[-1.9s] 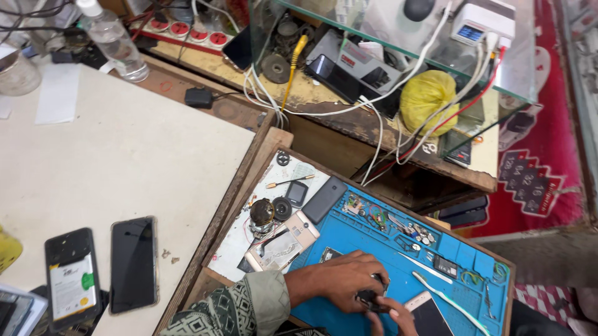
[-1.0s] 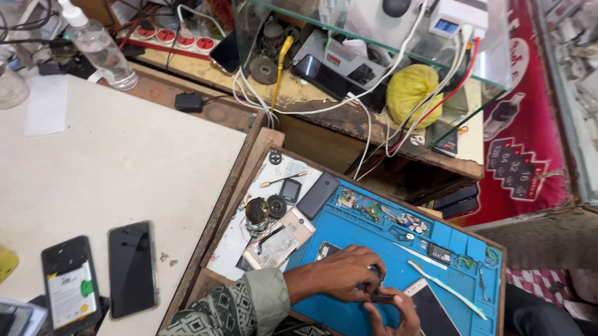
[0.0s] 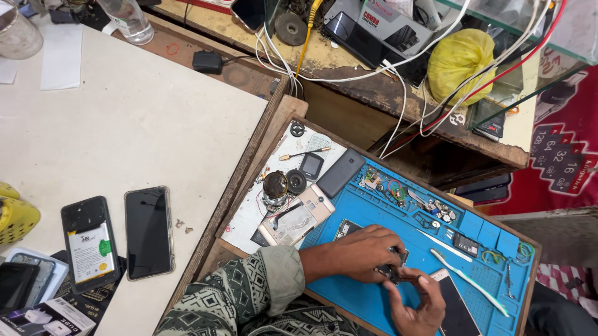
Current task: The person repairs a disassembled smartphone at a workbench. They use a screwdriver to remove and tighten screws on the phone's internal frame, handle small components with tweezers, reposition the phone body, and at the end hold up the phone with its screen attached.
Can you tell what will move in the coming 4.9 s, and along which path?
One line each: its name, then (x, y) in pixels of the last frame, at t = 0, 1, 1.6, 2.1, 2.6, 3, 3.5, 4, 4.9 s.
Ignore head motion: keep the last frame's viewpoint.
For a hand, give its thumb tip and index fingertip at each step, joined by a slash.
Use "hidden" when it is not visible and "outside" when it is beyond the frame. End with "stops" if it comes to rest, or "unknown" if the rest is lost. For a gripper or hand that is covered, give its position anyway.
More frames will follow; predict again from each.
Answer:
copper-coloured precision screwdriver: (407, 277) (417, 284) (441, 306) (420, 304) (414, 306) (418, 304) (415, 311) (448, 320) (417, 310)
left hand: (385, 285)/(392, 272) (389, 288)/(387, 280) (382, 250)/(384, 243) (373, 231)/(377, 226) (381, 293)/(399, 257) (379, 293)/(396, 257) (380, 294)/(395, 258) (375, 297)/(395, 258) (376, 298)/(396, 257)
right hand: (390, 287)/(422, 280) (405, 285)/(436, 282) (423, 305)/(466, 316) (407, 304)/(441, 310) (402, 302)/(430, 313) (405, 302)/(441, 313) (402, 306)/(433, 319) (439, 311)/(482, 333) (402, 304)/(434, 320)

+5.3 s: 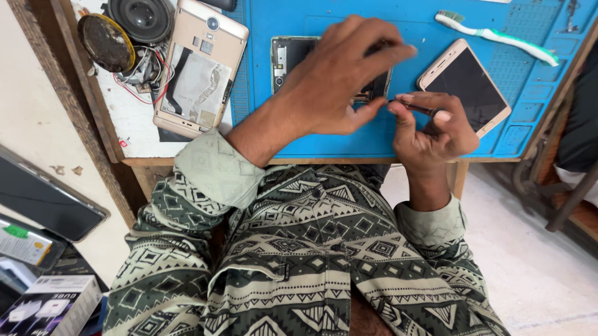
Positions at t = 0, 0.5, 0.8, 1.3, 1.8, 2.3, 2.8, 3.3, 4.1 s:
copper-coloured precision screwdriver: (417, 107) (420, 108) (424, 111) (435, 116) (430, 118) (429, 111) (430, 114) (418, 115) (406, 86)
left hand: (375, 107)/(403, 55) (382, 101)/(421, 85) (406, 120)/(430, 93) (424, 126)/(436, 116) (422, 124)/(429, 112) (425, 130)/(428, 107) (418, 125)/(429, 112) (412, 134)/(424, 100) (365, 97)/(393, 56)
right hand: (390, 105)/(441, 115) (402, 104)/(449, 114) (404, 112)/(449, 117) (405, 112)/(447, 113) (400, 104)/(441, 118) (403, 106)/(442, 110) (403, 112)/(445, 113) (394, 118)/(434, 112) (392, 84)/(441, 84)

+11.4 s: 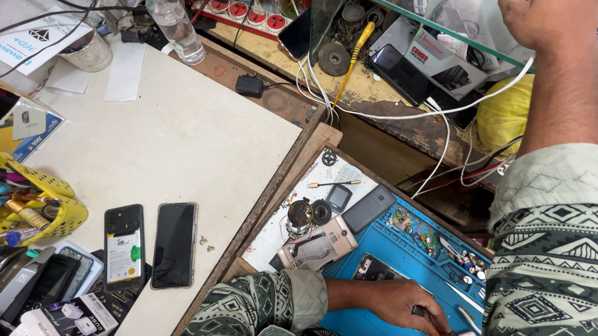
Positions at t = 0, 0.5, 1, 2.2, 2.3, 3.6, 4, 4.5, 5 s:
copper-coloured precision screwdriver: (430, 319) (430, 322) (432, 335) outside outside outside outside stops

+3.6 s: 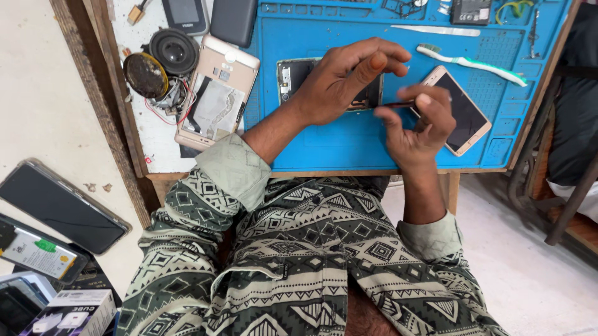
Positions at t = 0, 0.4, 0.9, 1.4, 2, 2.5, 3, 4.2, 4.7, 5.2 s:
copper-coloured precision screwdriver: (396, 105) (389, 106) (388, 101) (389, 104) (400, 104) (425, 105) (439, 96) (416, 76) (391, 66) (391, 66)
left hand: (375, 69)/(405, 60) (386, 67)/(401, 57) (388, 83)/(398, 62) (390, 83)/(402, 62) (371, 56)/(395, 49) (386, 89)/(396, 73) (390, 111)/(383, 100) (364, 117)/(367, 52) (355, 121)/(365, 58) (352, 127)/(364, 66)
right hand: (381, 112)/(424, 103) (371, 115)/(410, 103) (379, 105)/(408, 95) (376, 112)/(402, 105) (391, 108)/(425, 92) (409, 108)/(464, 96) (419, 98)/(484, 90) (403, 86)/(419, 64) (416, 56)/(429, 43) (460, 21)/outside

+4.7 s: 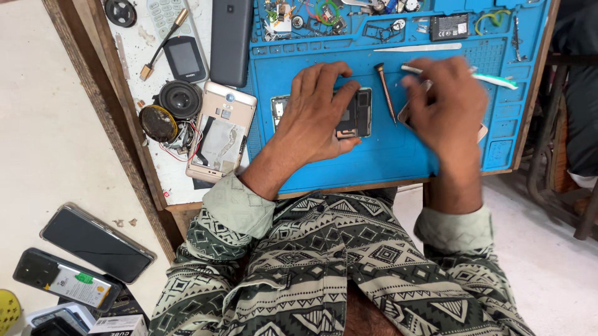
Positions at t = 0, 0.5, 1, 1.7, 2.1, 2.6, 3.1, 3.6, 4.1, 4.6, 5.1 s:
small black phone battery: (449, 27) (449, 28) (492, 40) hidden hidden (480, 37) stops
small metal tweezers: (357, 3) (357, 3) (357, 3) (357, 3) (357, 3) (357, 3) outside outside outside outside outside
right hand: (403, 78)/(412, 66) (442, 39)/(467, 17) (482, 56)/(503, 30) (463, 37)/(460, 27) (460, 29)/(459, 23) (360, 5)/outside outside outside outside outside outside

